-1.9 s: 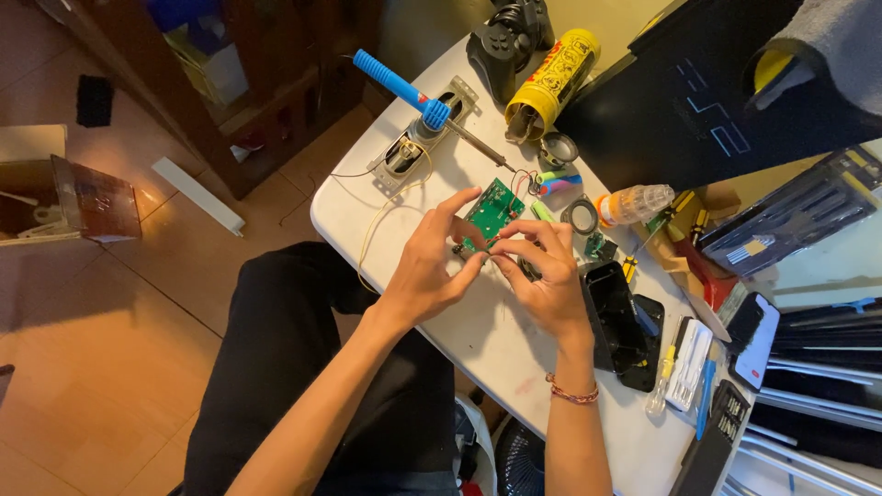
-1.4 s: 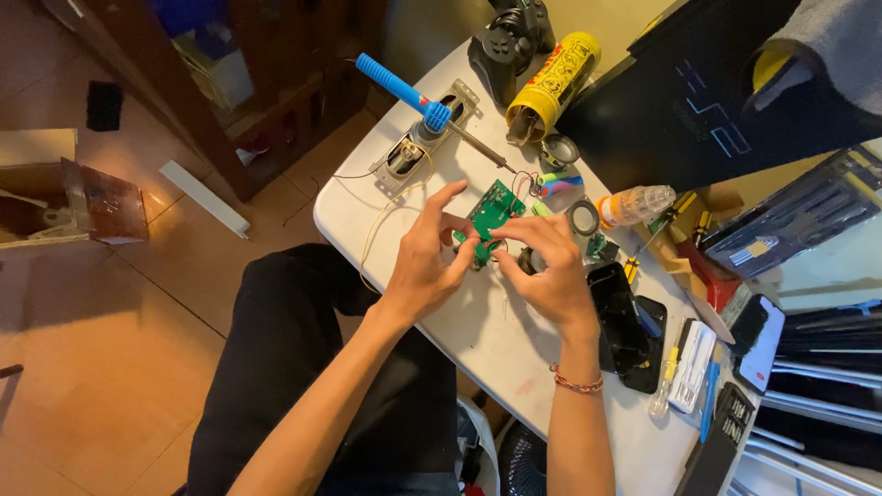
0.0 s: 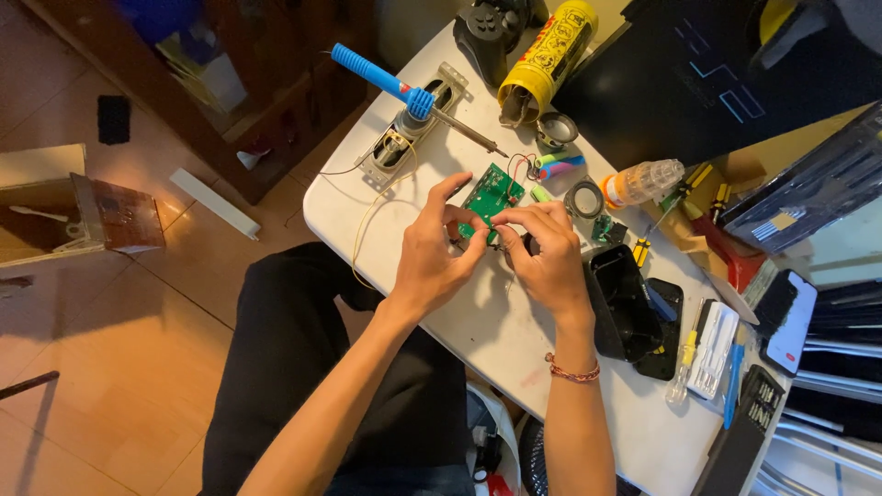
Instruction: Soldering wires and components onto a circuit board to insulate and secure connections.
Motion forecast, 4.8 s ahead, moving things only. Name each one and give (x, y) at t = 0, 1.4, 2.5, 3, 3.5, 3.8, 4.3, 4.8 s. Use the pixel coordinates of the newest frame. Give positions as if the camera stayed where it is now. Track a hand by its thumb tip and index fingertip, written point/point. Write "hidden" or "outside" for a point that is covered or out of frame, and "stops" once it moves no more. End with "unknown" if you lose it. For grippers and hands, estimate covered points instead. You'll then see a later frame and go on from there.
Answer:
left hand: (484, 235)/(471, 178) (483, 232)/(468, 183) (489, 233)/(474, 195) (480, 234)/(475, 197) (485, 235)/(475, 197) (482, 236)/(475, 198) (480, 240)/(479, 198) (489, 234)/(483, 196)

